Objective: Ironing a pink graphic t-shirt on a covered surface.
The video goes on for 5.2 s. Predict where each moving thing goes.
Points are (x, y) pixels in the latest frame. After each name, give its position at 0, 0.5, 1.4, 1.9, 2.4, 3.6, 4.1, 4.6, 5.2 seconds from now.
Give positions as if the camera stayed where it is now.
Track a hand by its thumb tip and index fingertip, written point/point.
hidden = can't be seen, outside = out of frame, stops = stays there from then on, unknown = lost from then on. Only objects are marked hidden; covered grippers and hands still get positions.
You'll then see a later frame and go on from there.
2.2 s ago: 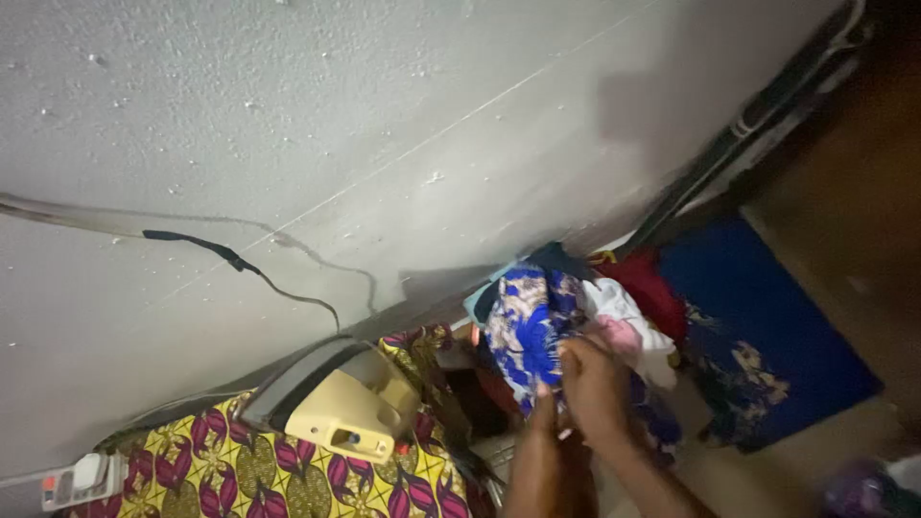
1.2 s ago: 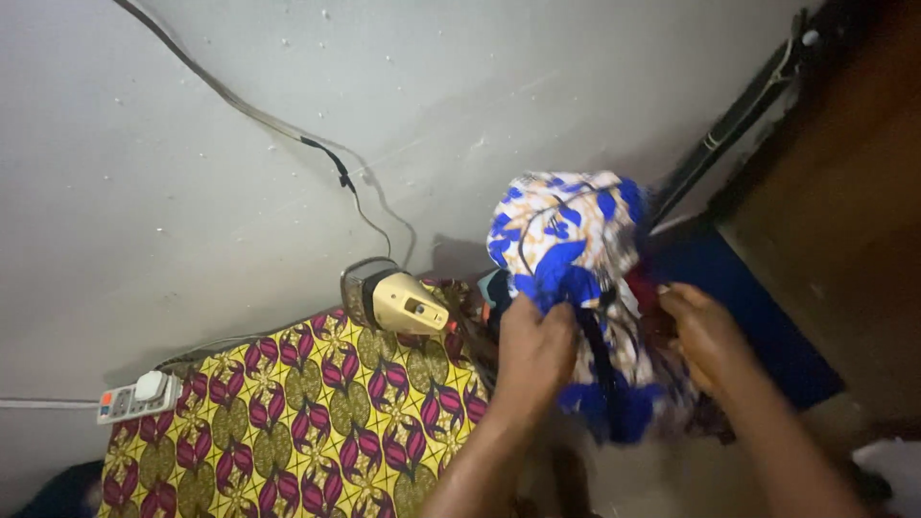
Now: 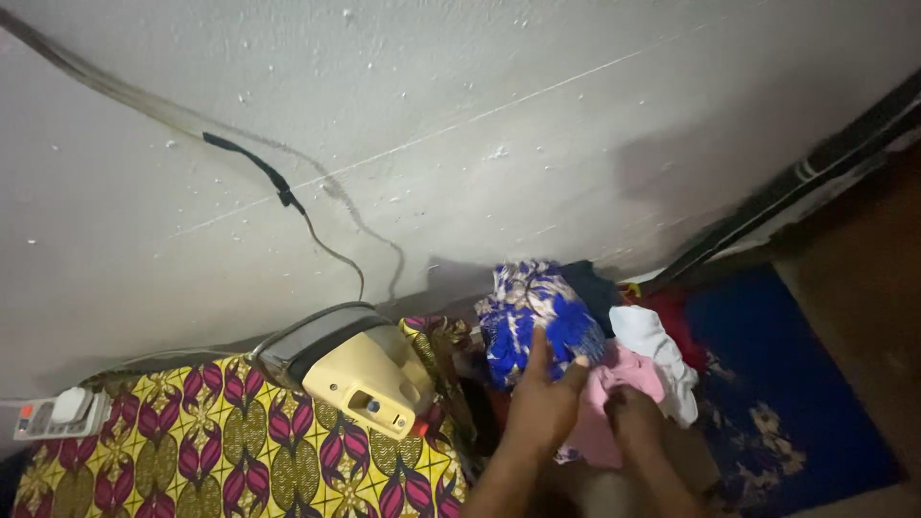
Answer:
pink t-shirt with lion print: (612, 399) (588, 394) outside outside outside outside outside outside outside
blue and white floral garment: (535, 319) (534, 363) stops
left hand: (584, 362)/(535, 329) (599, 457)/(558, 406) outside outside outside outside outside outside outside
right hand: (608, 401)/(603, 407) (615, 404)/(605, 394) outside outside outside outside outside outside outside

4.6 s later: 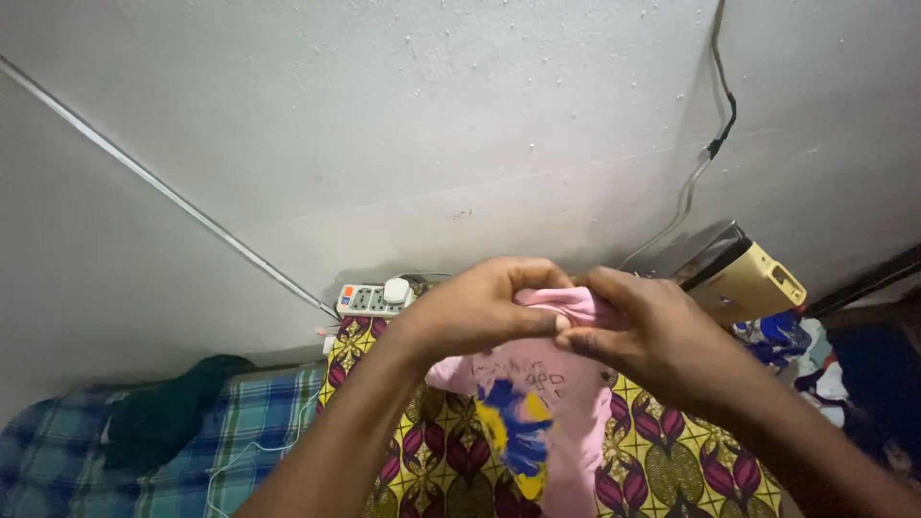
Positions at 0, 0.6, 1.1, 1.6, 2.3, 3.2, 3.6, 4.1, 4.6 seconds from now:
pink t-shirt with lion print: (540, 403) (583, 400) (568, 400) (549, 348) (520, 423) (502, 339) (472, 315) (548, 435) (542, 438)
left hand: (566, 330)/(575, 313) (470, 372)/(469, 350) (432, 350)/(433, 338) (333, 261)/(339, 259) (352, 368)/(359, 377) (515, 389)/(508, 362) (432, 385)/(455, 351) (458, 406)/(461, 397) (401, 414)/(406, 419)
right hand: (558, 339)/(555, 312) (675, 335)/(689, 324) (676, 350)/(669, 341) (754, 304)/(748, 277) (682, 461)/(679, 447) (502, 258)/(480, 278) (547, 216)/(528, 210) (670, 421)/(666, 435) (679, 400)/(683, 437)

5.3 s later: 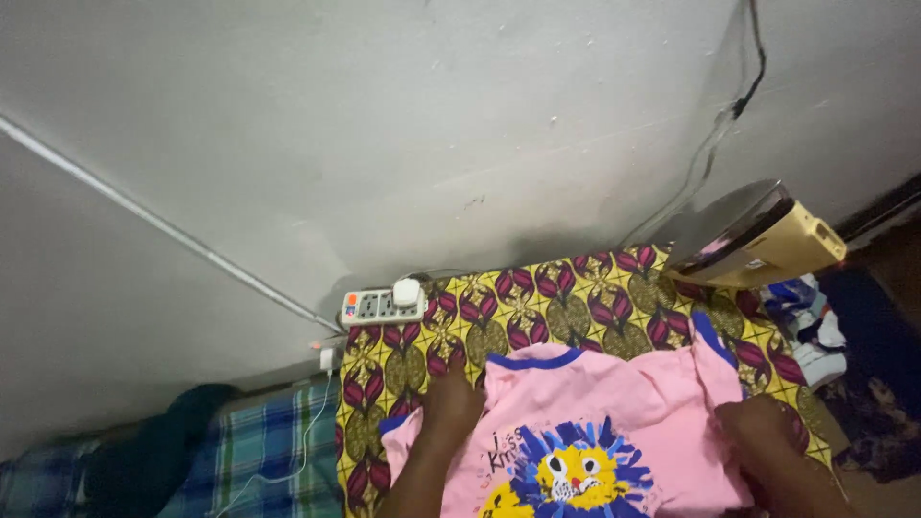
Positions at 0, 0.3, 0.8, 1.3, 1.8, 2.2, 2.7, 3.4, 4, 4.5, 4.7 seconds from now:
pink t-shirt with lion print: (583, 443) (565, 445) (579, 448) (575, 415) (556, 420) (559, 403) (565, 402) (583, 390) stops
left hand: (474, 387)/(452, 353) (409, 405)/(400, 404) (586, 369)/(576, 353) (491, 404)/(481, 388) (507, 403)/(497, 389) (524, 376)/(513, 342) (556, 317)/(559, 309) (611, 306)/(607, 312) (617, 313)/(610, 313) (595, 292)/(594, 303) (597, 286)/(585, 302)
right hand: (721, 415)/(731, 435) (727, 410)/(750, 407) (706, 379)/(713, 364) (681, 355)/(693, 351) (644, 440)/(646, 434) (630, 333)/(624, 325) (639, 341)/(639, 338) (610, 313)/(608, 308) (613, 309)/(611, 313) (637, 351)/(637, 354) (647, 337)/(649, 345)

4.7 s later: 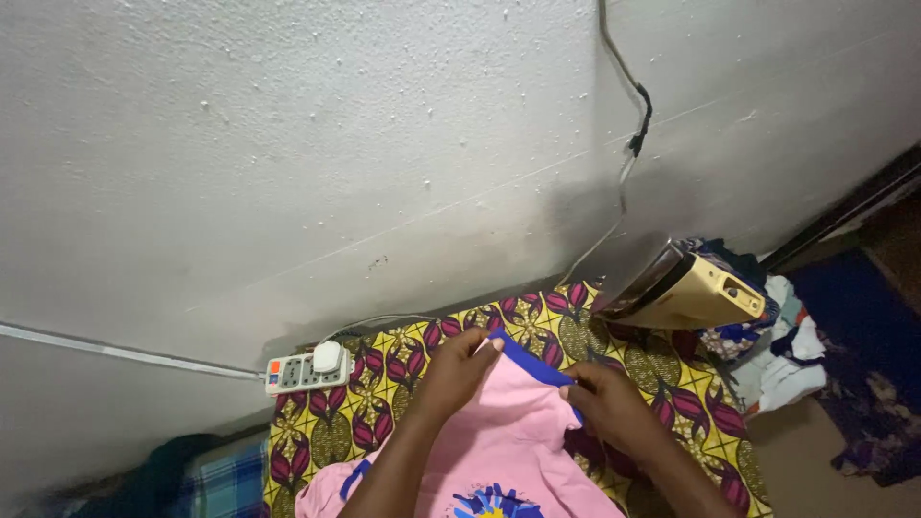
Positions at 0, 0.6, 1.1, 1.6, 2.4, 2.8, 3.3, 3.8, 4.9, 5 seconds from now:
pink t-shirt with lion print: (489, 460) (468, 457) (473, 444) (472, 441) (465, 456) (468, 461) (478, 471) (474, 468) (485, 468) (487, 466)
cream electric iron: (681, 288) (681, 288) (681, 288) (681, 288) (682, 298) (581, 381) (553, 366) (522, 390) (551, 412) (569, 406)
left hand: (500, 342)/(493, 357) (564, 463)/(546, 374) (589, 410)/(588, 371) (602, 415)/(594, 367) (594, 400)/(578, 362) (510, 419)/(474, 371) (460, 408)/(446, 405) (455, 403)/(450, 410) (459, 399)/(448, 396) (460, 398)/(447, 393)
right hand: (566, 388)/(570, 395) (573, 447)/(593, 448) (605, 433)/(595, 373) (668, 400)/(682, 365) (717, 315)/(720, 291) (575, 368)/(590, 333) (531, 349)/(540, 321) (496, 385)/(500, 356) (525, 416)/(515, 376) (539, 412)/(534, 373)

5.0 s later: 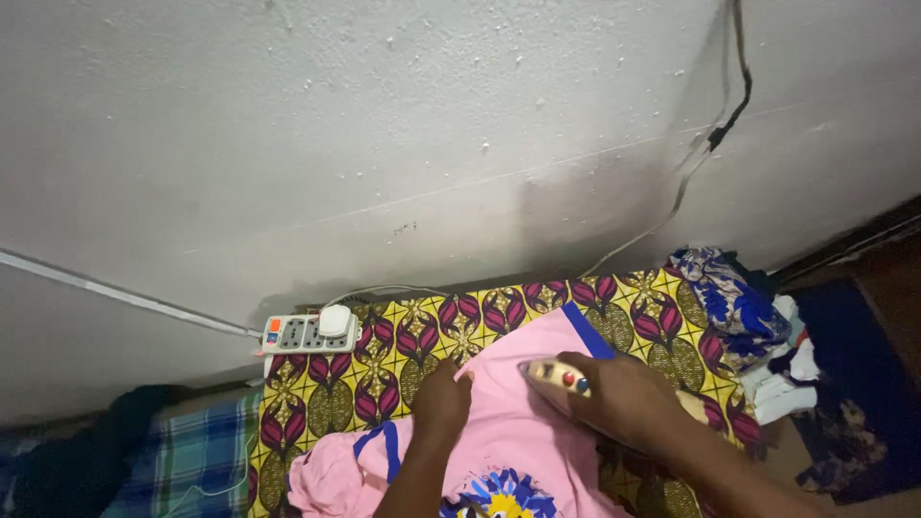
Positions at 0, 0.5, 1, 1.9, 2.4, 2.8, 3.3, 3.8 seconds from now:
pink t-shirt with lion print: (489, 443) (484, 442) (489, 436) (486, 439) (488, 437) (493, 440) (508, 436) (508, 430)
cream electric iron: (590, 396) (565, 359) (558, 368) (613, 397) (595, 398) (620, 435) (619, 447) (594, 419)
left hand: (469, 373)/(455, 366) (470, 371)/(459, 378) (471, 370)/(459, 379) (470, 372)/(459, 371) (477, 366)/(459, 372) (527, 340)/(513, 331) (551, 319)/(544, 306) (562, 307)/(561, 298)
right hand: (563, 399)/(558, 359) (545, 352)/(538, 317) (545, 367)/(527, 332) (593, 404)/(583, 362) (574, 400)/(573, 358) (607, 439)/(600, 396) (599, 444)/(601, 398) (574, 406)/(596, 375)

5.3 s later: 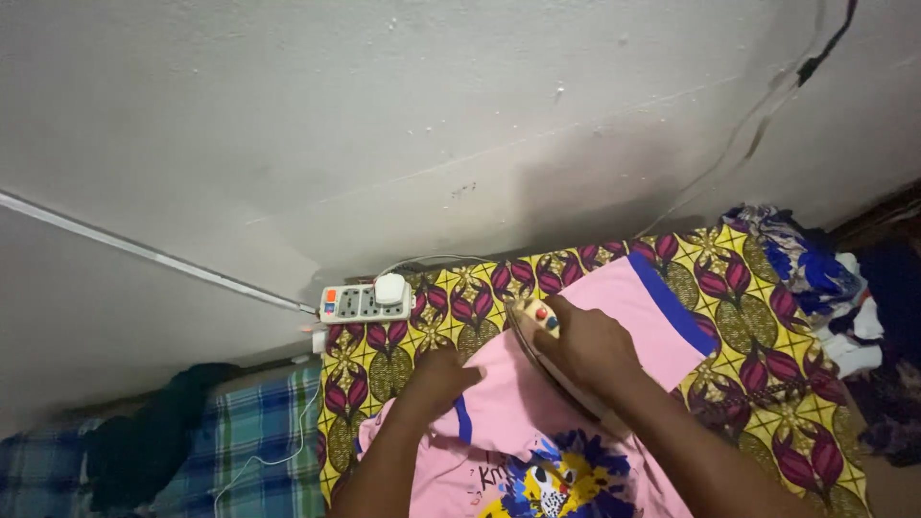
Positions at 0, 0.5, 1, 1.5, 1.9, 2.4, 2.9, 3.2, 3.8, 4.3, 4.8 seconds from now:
pink t-shirt with lion print: (540, 417) (532, 418) (533, 418) (534, 415) (539, 417) (541, 418) (541, 413) (540, 413) (531, 403) (549, 400) (564, 388)
cream electric iron: (564, 357) (544, 369) (528, 385) (532, 385) (559, 392) (569, 391) (558, 391) (518, 372) (609, 393) (662, 357) (687, 293)
left hand: (481, 372)/(459, 383) (465, 383)/(457, 388) (453, 370)/(447, 369) (453, 363)/(451, 369) (454, 358)/(449, 363) (459, 359)/(454, 364) (455, 360)/(454, 363) (455, 365)/(450, 367) (450, 363)/(444, 367) (587, 428)/(533, 335) (587, 441)/(532, 334)
right hand: (537, 338)/(547, 300) (520, 356)/(529, 321) (501, 386)/(505, 349) (515, 384)/(528, 352) (555, 401)/(555, 345) (593, 399)/(588, 358) (556, 404)/(552, 344) (498, 366)/(509, 325) (607, 404)/(586, 357) (650, 339)/(665, 302) (674, 277)/(690, 247)

